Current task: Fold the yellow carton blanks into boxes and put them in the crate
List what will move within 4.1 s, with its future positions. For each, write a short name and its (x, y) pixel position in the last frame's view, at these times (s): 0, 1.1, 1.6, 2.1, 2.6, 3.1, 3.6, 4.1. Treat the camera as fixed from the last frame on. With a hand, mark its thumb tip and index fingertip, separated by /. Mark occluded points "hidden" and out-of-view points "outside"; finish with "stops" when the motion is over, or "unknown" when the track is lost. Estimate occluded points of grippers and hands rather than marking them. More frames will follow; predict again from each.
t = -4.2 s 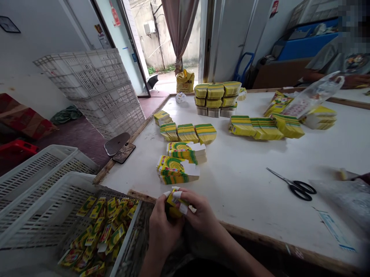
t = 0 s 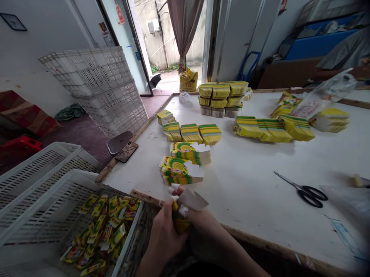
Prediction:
yellow and green carton: (182, 215) (172, 209) (174, 206) (178, 208) (177, 211) (176, 205) (171, 202) (171, 201)
left hand: (184, 220)/(172, 197) (176, 212)/(165, 197) (177, 210)/(168, 195) (179, 214)/(168, 194) (182, 223)/(172, 192) (177, 215)/(166, 189) (164, 198)/(156, 189) (164, 198)/(156, 190)

